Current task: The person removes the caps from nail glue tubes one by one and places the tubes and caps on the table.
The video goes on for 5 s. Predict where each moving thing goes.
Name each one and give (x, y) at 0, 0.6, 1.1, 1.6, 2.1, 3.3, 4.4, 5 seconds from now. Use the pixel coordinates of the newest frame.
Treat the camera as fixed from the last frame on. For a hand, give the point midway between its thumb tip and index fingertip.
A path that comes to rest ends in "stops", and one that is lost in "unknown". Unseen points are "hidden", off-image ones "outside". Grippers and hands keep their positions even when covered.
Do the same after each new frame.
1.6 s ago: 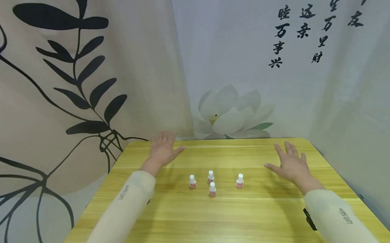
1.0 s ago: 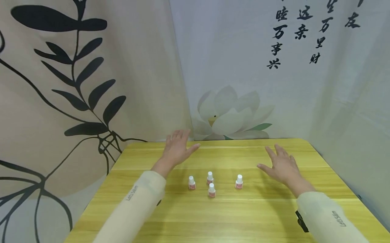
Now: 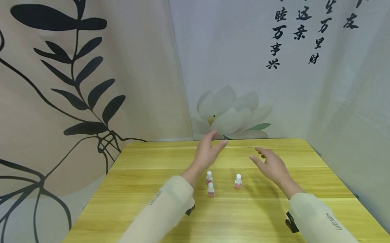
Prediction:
left hand: (218, 136) (232, 156) (234, 173) (233, 179) (234, 180) (236, 183) stops
right hand: (249, 152) (247, 155) (244, 161) (240, 168) (237, 171) (234, 177) stops

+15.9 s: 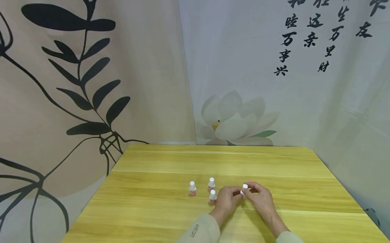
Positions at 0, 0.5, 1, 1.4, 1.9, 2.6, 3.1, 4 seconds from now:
white glue cap with brush applicator: (245, 186) (245, 186) (245, 187) (245, 185) (247, 183) (249, 182) (250, 182) (252, 182)
right hand: (239, 186) (239, 186) (238, 185) (239, 183) (240, 182) (243, 180) (244, 180) (247, 180)

